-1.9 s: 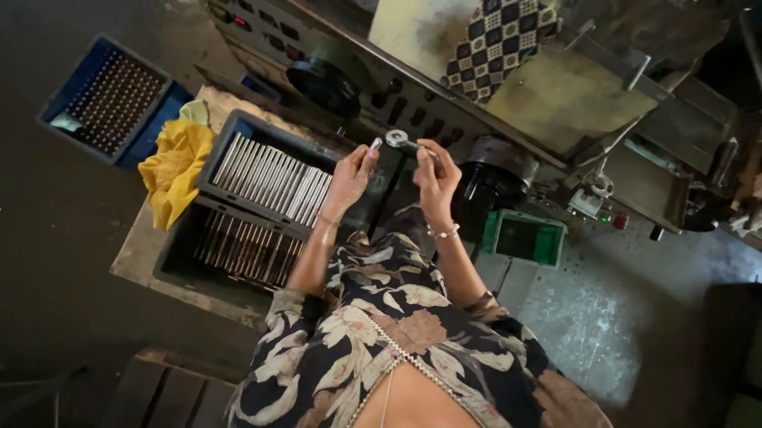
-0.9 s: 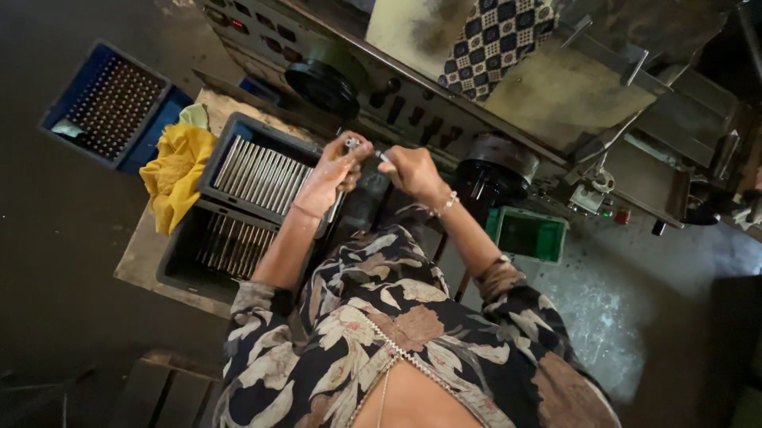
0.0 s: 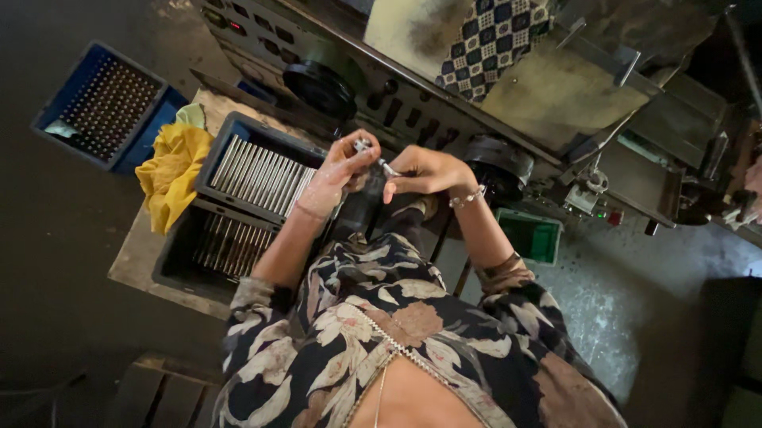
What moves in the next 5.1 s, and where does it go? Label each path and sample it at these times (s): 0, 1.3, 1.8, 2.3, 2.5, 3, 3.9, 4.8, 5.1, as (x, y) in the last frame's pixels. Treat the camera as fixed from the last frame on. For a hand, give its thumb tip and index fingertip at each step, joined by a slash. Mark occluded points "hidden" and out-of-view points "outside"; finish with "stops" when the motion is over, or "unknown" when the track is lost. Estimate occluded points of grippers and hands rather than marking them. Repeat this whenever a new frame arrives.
steel rod: (358, 150) (394, 151) outside outside outside outside outside outside outside
ring-shaped metal clamp with screw: (362, 146) (426, 121) outside hidden hidden hidden hidden hidden hidden
long metal machine lever: (745, 62) (745, 62) (745, 62) (753, 80) (747, 77) (751, 73) (758, 71) stops
left hand: (377, 153)/(373, 156) (437, 123)/(430, 129) outside outside outside outside outside outside outside
right hand: (388, 190)/(388, 198) (442, 150)/(457, 151) outside/(761, 64) outside outside outside outside outside outside

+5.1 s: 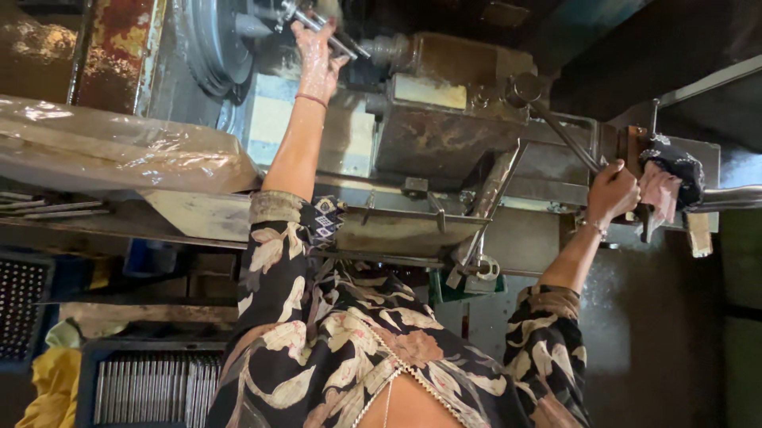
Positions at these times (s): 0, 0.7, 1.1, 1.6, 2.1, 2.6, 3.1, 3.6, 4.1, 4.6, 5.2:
steel rod: (332, 42) (319, 47) (310, 43) (311, 32) hidden hidden hidden hidden hidden hidden hidden
steel rod: (333, 34) (325, 44) (314, 35) (314, 21) (303, 13) (239, 231) (159, 352) (148, 387) (148, 352) (218, 322) hidden
ring-shaped metal clamp with screw: (289, 11) (291, 23) (279, 25) (279, 13) outside (239, 231) (161, 348) (153, 379) (132, 352) (217, 304) (291, 300)
long metal machine lever: (568, 141) (573, 141) (570, 142) (574, 146) (579, 157) (579, 157) hidden hidden hidden hidden hidden
left hand: (332, 24)/(313, 17) (315, 22)/(298, 24) (303, 17)/(285, 20) (298, 12)/(283, 15) outside (262, 223)/(256, 230) (167, 329)/(176, 348) (155, 364)/(150, 383) (150, 340)/(162, 334) (228, 341)/(222, 331) (212, 404)/(215, 402)
right hand: (621, 156)/(613, 173) (627, 160)/(617, 175) (614, 160)/(608, 176) (612, 175)/(599, 191) (529, 261)/(530, 262) (484, 274)/(467, 269) (208, 329)/(211, 337) (169, 344)/(170, 351) (144, 348)/(143, 335) (246, 310)/(244, 301) (311, 309)/(312, 298)

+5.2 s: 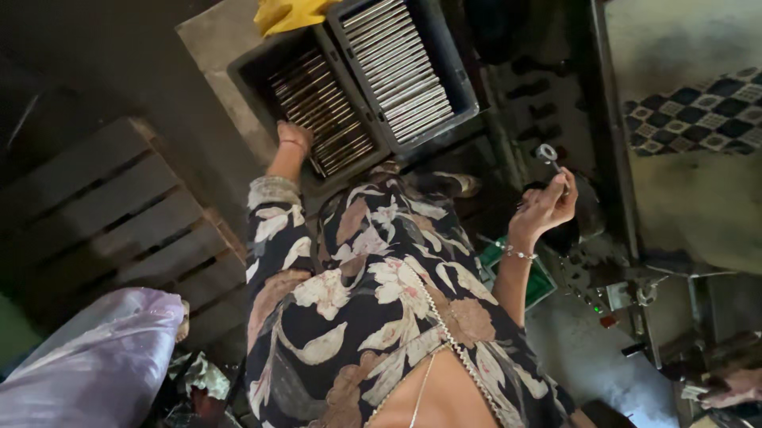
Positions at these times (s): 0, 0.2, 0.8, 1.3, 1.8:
ring-shaped metal clamp with screw: (547, 153) (540, 154) (517, 158) (485, 115) (479, 137)
steel rod: hidden (302, 147) (331, 139) (449, 105) (470, 142)
left hand: (305, 140)/(303, 140) (309, 141)/(310, 144) (333, 145)/(331, 150) (452, 110)/(450, 114) (493, 162)/(508, 134)
right hand: (562, 178)/(559, 170) (555, 177)/(552, 169) (530, 180)/(529, 172) (505, 144)/(504, 133) (514, 144)/(494, 146)

